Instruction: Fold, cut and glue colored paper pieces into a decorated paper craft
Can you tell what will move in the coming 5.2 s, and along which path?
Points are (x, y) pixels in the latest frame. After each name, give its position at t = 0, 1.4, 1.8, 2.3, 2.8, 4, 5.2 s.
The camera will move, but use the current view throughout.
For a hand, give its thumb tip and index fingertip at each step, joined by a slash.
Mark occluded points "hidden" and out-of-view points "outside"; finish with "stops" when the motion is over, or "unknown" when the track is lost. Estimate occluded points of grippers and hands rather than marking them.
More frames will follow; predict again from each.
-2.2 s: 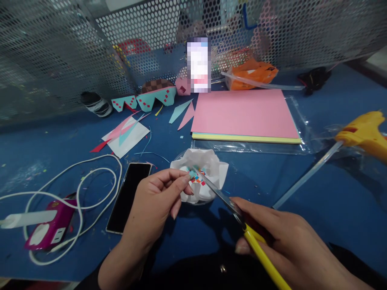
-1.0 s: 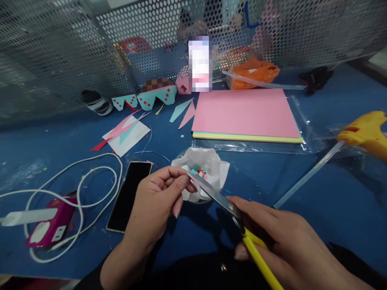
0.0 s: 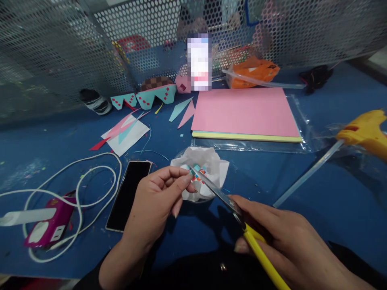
left hand: (191, 173)/(190, 177) (190, 172)/(189, 178) (192, 172)/(191, 177) (190, 172)/(190, 181) (189, 174)/(190, 181) (189, 173)/(189, 177) (184, 166)/(189, 176)

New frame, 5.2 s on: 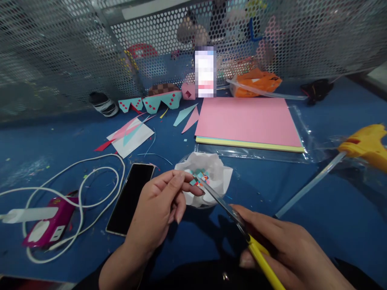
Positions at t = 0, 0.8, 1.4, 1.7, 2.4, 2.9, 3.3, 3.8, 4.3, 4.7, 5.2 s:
scissors with yellow and red handles: (246, 231) (248, 231) (243, 232) (243, 232) (245, 232) (246, 233) (264, 225) (277, 218) (281, 212) (273, 214) (272, 215)
small light blue paper piece: (193, 181) (194, 177) (193, 177) (193, 177) (194, 181) (196, 180) (189, 173) hidden hidden hidden hidden
left hand: (189, 171)/(194, 181) (194, 177)/(193, 181) (196, 176)/(195, 178) (197, 177)/(197, 184) (190, 172)/(196, 182) (197, 178)/(197, 185) (187, 177)/(190, 178) (175, 176)/(178, 167) (173, 145)/(176, 146) (184, 144)/(184, 137) (185, 147)/(186, 140)
right hand: (243, 245)/(224, 210) (242, 246)/(226, 211) (239, 248)/(225, 206) (237, 249)/(224, 208) (239, 251)/(226, 212) (239, 250)/(227, 216) (248, 240)/(237, 207) (262, 234)/(249, 199) (270, 228)/(257, 196) (264, 231)/(252, 197) (261, 235)/(250, 197)

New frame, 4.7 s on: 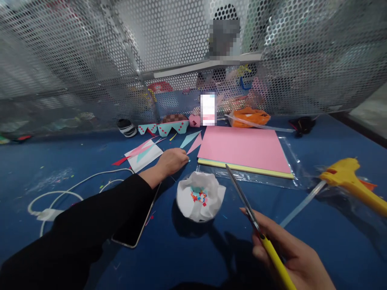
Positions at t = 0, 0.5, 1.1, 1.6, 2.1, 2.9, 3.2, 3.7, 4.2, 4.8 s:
scissors with yellow and red handles: (259, 230) (257, 231) (256, 232) (256, 232) (256, 230) (250, 232) (248, 233) (246, 236) (246, 242) (243, 231)
pair of pink and light blue paper triangles: (192, 141) (192, 141) (192, 141) (192, 141) (192, 141) (195, 137) (192, 137) (192, 136) (153, 143) (144, 147)
left hand: (189, 164)/(190, 158) (189, 166)/(191, 160) (186, 161)/(185, 161) (193, 166)/(192, 160) (201, 187)/(199, 188) (195, 152)/(195, 144) (186, 146)/(186, 139) (188, 145)/(187, 138) (153, 151)/(151, 144) (145, 158)/(143, 151)
right hand: (250, 245)/(242, 213) (248, 248)/(241, 214) (246, 248)/(241, 214) (245, 249)/(240, 214) (245, 246)/(240, 214) (244, 250)/(235, 216) (243, 248)/(236, 215) (241, 252)/(230, 216) (241, 260)/(232, 220) (235, 245)/(229, 216)

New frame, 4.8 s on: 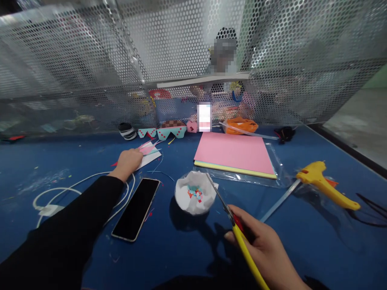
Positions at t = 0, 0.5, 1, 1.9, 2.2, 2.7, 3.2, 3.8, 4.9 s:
scissors with yellow and red handles: (233, 222) (232, 223) (231, 226) (229, 222) (232, 222) (243, 205) (248, 205) hidden (210, 219)
white paper bowl of confetti: (195, 193) (195, 193) (195, 193) (195, 193) (195, 193) (195, 193) (196, 192) (178, 168) (174, 163)
pair of pink and light blue paper triangles: (147, 148) (147, 148) (151, 150) (150, 139) (144, 141) stops
white paper piece with pastel strips: (148, 155) (148, 155) (151, 156) (151, 142) (144, 144) stops
left hand: (145, 160)/(143, 153) (136, 154)/(133, 149) (150, 158)/(149, 151) (152, 148)/(151, 143) (151, 144)/(149, 139) (197, 157)/(194, 153) (193, 179)/(184, 179) (174, 160)/(172, 154) (203, 209)/(205, 210)
right hand: (226, 233)/(222, 210) (226, 235)/(221, 211) (225, 237)/(219, 211) (225, 235)/(217, 210) (225, 232)/(220, 208) (233, 215)/(233, 198) (237, 213)/(236, 199) unknown

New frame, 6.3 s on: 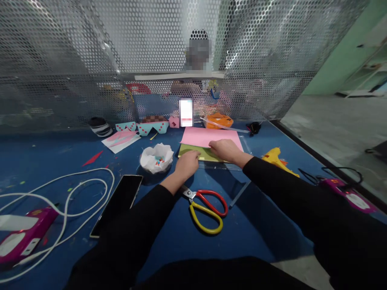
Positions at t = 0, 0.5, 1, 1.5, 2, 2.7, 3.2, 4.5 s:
scissors with yellow and red handles: (195, 198) (195, 198) (195, 198) (195, 198) (195, 198) (195, 198) (195, 198) (208, 211)
yellow paper sheet: (204, 155) (204, 155) (204, 155) (196, 152) (199, 152) (200, 155) (201, 156) outside
pink paper sheet: (210, 138) (213, 139) (213, 139) (213, 139) (212, 139) (212, 138) (211, 139) (202, 144)
left hand: (203, 158)/(202, 152) (198, 149)/(197, 143) (198, 148)/(197, 144) (198, 149)/(197, 144) (198, 152)/(196, 147) (199, 153)/(197, 148) (198, 154)/(196, 149) (213, 198)/(206, 187)
right hand: (211, 154)/(210, 147) (208, 164)/(206, 156) unknown

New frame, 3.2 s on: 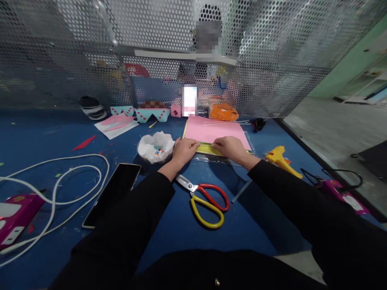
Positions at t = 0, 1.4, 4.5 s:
scissors with yellow and red handles: (195, 191) (209, 205) (267, 192)
left hand: (201, 146)/(199, 140) (216, 192)/(209, 180) (163, 239)/(155, 208)
right hand: (214, 149)/(214, 144) outside (234, 227)/(213, 212)

